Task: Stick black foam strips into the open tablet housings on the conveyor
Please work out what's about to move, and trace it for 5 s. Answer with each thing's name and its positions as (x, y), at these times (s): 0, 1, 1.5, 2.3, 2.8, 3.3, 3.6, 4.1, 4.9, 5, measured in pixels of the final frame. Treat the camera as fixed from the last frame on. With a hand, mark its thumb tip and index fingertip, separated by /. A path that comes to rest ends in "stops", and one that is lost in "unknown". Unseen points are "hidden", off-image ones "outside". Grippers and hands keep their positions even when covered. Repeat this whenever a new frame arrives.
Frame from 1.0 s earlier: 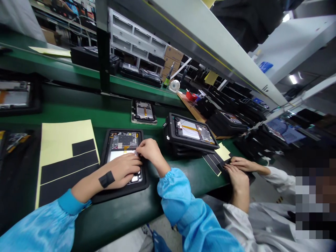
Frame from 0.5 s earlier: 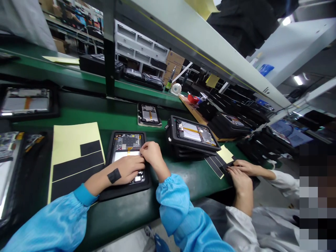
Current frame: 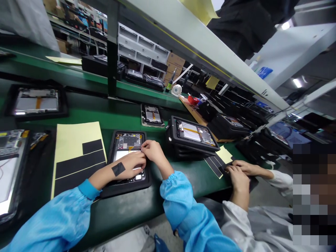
small black foam strip: (118, 169) (120, 175) (122, 167) (134, 169) (131, 170) (130, 172) (130, 174) (127, 157) (129, 149) (129, 149)
left hand: (140, 168)/(141, 170) (134, 171)/(139, 168) unknown
right hand: (144, 150)/(140, 149) (117, 174)/(114, 175) (122, 162)/(126, 164) (131, 165)/(130, 166) (126, 176)/(129, 166) (128, 168)/(131, 168) (130, 155)/(132, 157) (154, 157)/(152, 157) (143, 157)/(143, 157) (143, 157)/(142, 157)

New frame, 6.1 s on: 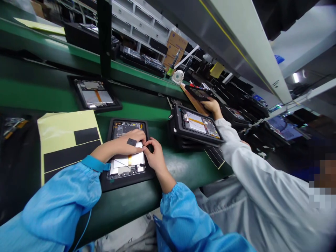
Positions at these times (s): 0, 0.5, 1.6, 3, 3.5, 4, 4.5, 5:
open tablet housing in black tray: (128, 152) (128, 152) (128, 152) hidden (127, 75) stops
open tablet housing in black tray: (96, 94) (96, 94) (96, 94) (96, 94) (127, 85) (131, 111) (135, 143) (143, 150)
small black foam strip: (132, 142) (126, 151) (119, 164) hidden (96, 153) (95, 144) (87, 146) (112, 183)
left hand: (142, 149)/(142, 146) (142, 152)/(146, 150) (136, 157)/(142, 149) unknown
right hand: (144, 148)/(144, 146) (158, 148)/(153, 148) (151, 162)/(147, 157) unknown

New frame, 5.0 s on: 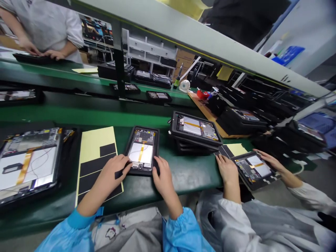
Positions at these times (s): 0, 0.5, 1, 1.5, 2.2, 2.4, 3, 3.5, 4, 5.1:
small black foam strip: (119, 174) (124, 186) (127, 188) (127, 190) (138, 195) (132, 190) (141, 187) (143, 188) (143, 185) (140, 182)
left hand: (131, 163)/(131, 164) (145, 169)/(142, 168) (143, 176)/(150, 171) (143, 176)/(149, 172) (148, 177)/(153, 173) (147, 175)/(152, 171) (150, 169)/(149, 174) (149, 170)/(150, 173) (147, 178)/(151, 176) (149, 168)/(150, 171)
right hand: (155, 168)/(153, 157) (148, 172)/(147, 170) (155, 172)/(151, 172) (153, 171)/(152, 168) (156, 171)/(153, 164) (156, 168)/(153, 169) (158, 168)/(155, 171) (158, 169)/(155, 171) (144, 181)/(142, 183) (155, 167)/(155, 168)

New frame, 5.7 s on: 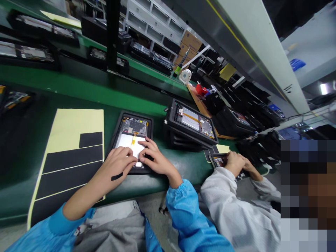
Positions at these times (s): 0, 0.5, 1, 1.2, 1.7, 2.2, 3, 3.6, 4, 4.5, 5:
small black foam strip: (117, 176) (115, 177) (111, 181) (111, 177) (110, 166) (109, 169) (109, 167) hidden hidden hidden hidden
left hand: (135, 161)/(136, 164) (134, 163)/(137, 164) (134, 165)/(139, 163) (135, 164)/(139, 163) (133, 161)/(139, 163) (134, 162)/(139, 164) (132, 162)/(141, 164) (132, 170)/(142, 166) (132, 172)/(143, 170) (143, 143)/(147, 149) (143, 134)/(146, 136)
right hand: (140, 159)/(139, 161) (137, 160)/(137, 153) (146, 163)/(141, 162) (144, 168)/(139, 163) (148, 166)/(142, 164) (147, 170)/(142, 162) (142, 171)/(139, 163) (120, 182)/(115, 181) (124, 183)/(124, 188) (158, 166)/(156, 168) (147, 169)/(146, 168)

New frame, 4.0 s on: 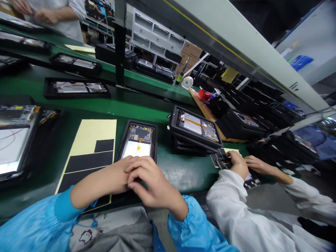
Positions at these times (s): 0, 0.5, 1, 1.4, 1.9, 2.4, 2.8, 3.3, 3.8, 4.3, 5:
left hand: (138, 177)/(148, 175) (148, 149)/(152, 155) (148, 141)/(150, 142) (148, 156)/(149, 164) (149, 146)/(148, 150) (150, 151)/(148, 158) (150, 145)/(148, 150) (148, 143)/(149, 150) (146, 142)/(149, 149) (150, 145)/(150, 145) (151, 147)/(151, 146)
right hand: (130, 185)/(130, 189) (162, 171)/(161, 172) (153, 174)/(151, 173) (153, 174)/(153, 174) (153, 176)/(152, 175) (153, 176)/(152, 175) (155, 171)/(154, 171) (152, 151)/(151, 151) (152, 150)/(151, 149) (152, 146)/(153, 145) (149, 162)/(148, 151)

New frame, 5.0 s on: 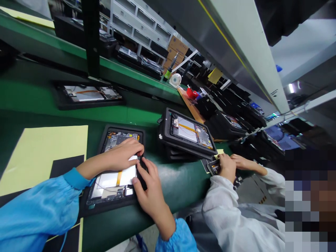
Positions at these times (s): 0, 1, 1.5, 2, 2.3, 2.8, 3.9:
open tablet housing in black tray: (118, 168) (111, 115) (125, 95) (135, 82) stops
left hand: (138, 159)/(139, 157) (103, 106)/(98, 102) unknown
right hand: (136, 179)/(134, 166) (149, 130)/(139, 131) unknown

